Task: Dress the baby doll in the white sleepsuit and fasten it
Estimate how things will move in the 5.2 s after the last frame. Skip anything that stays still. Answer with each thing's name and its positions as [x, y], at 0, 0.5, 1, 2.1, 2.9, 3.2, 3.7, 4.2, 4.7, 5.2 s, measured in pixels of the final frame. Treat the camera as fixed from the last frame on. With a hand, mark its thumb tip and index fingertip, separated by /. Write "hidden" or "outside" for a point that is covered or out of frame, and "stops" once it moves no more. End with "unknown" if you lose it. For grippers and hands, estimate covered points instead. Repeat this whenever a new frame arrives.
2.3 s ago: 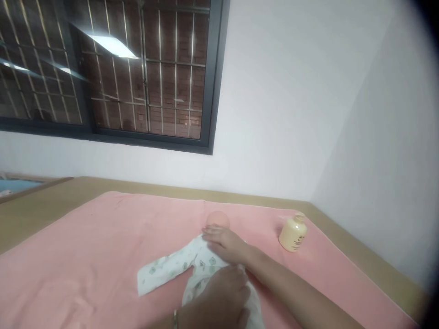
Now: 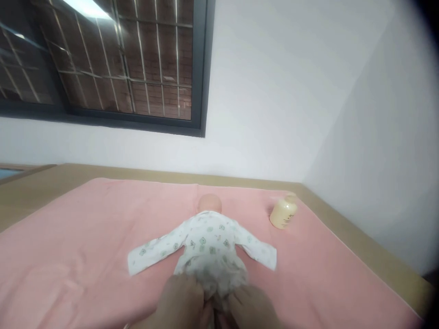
left hand: [208, 299]/[205, 298] [213, 290]/[212, 295] [202, 270]/[199, 271] [190, 261]/[193, 269] [199, 273]/[204, 279] [205, 274]/[213, 267] [201, 304]/[205, 307] [195, 281]/[188, 287] [197, 229]/[192, 239] [204, 224]/[204, 221]
right hand: [225, 309]/[229, 308] [218, 302]/[213, 306] unknown

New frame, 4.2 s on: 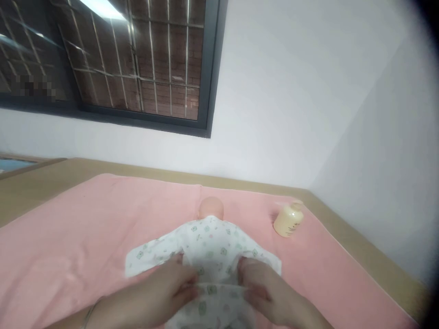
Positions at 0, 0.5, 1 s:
left hand: [193, 287]/[187, 293] [198, 232]/[193, 242] [206, 227]/[206, 224]
right hand: [247, 292]/[249, 298] [232, 236]/[230, 242] [227, 232]/[222, 225]

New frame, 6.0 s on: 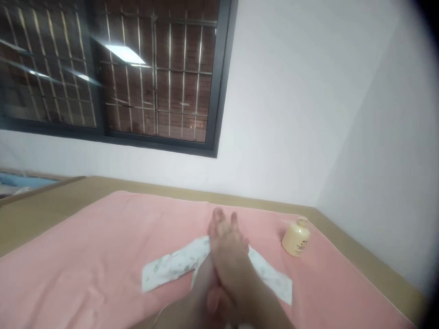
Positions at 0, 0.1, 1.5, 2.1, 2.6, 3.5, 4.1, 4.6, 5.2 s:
white patterned baby sleepsuit: [202, 260] [202, 260] [208, 267] [207, 268] [206, 267] [209, 276] [223, 283] [220, 278] [223, 276]
right hand: [200, 263]/[204, 222] [237, 238]/[246, 199] [214, 263]/[203, 252] [213, 262]/[200, 261] [217, 266]/[206, 253] [205, 266]/[195, 262] [230, 253]/[230, 240] [227, 231]/[229, 240] [229, 231]/[231, 241]

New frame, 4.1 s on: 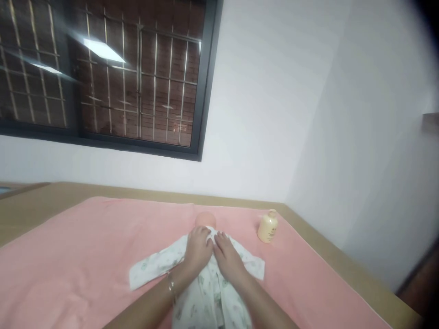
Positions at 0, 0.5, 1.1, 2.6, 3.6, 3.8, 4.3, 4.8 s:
left hand: [207, 240]/[210, 235] [205, 233]/[198, 238] [202, 241]/[202, 242] [207, 237]/[202, 240] [204, 228]/[202, 237] [209, 240]/[201, 236] [206, 228]/[200, 237] [207, 229]/[200, 235]
right hand: [215, 246]/[215, 236] [212, 228]/[215, 237] [214, 228]/[216, 238] [218, 232]/[216, 239] [214, 235]/[213, 243] [218, 228]/[217, 238] stops

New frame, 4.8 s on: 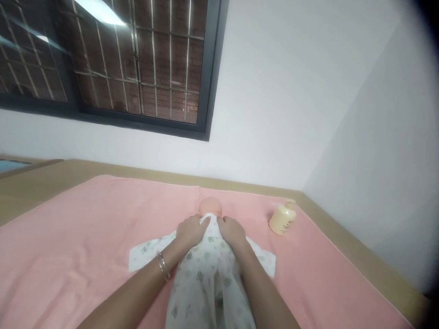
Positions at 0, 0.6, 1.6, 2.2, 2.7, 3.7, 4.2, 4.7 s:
right hand: [220, 216]/[220, 225] [220, 216]/[221, 225] [215, 220]/[217, 226] [219, 215]/[219, 224] [215, 218]/[215, 225] [212, 221]/[215, 230] [210, 224]/[211, 228] unknown

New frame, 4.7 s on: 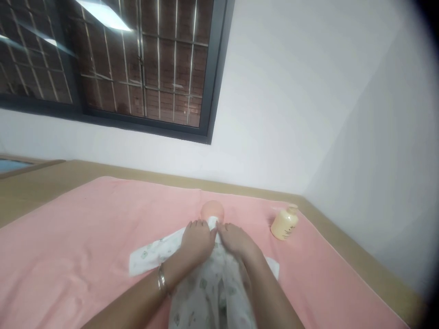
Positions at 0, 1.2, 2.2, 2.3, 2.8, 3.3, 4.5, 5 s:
left hand: [214, 228]/[207, 230] [213, 220]/[205, 227] [212, 220]/[206, 228] [212, 220]/[206, 228] [212, 220]/[206, 228] [211, 221]/[205, 230] [215, 228]/[208, 234] [216, 237]/[211, 231]

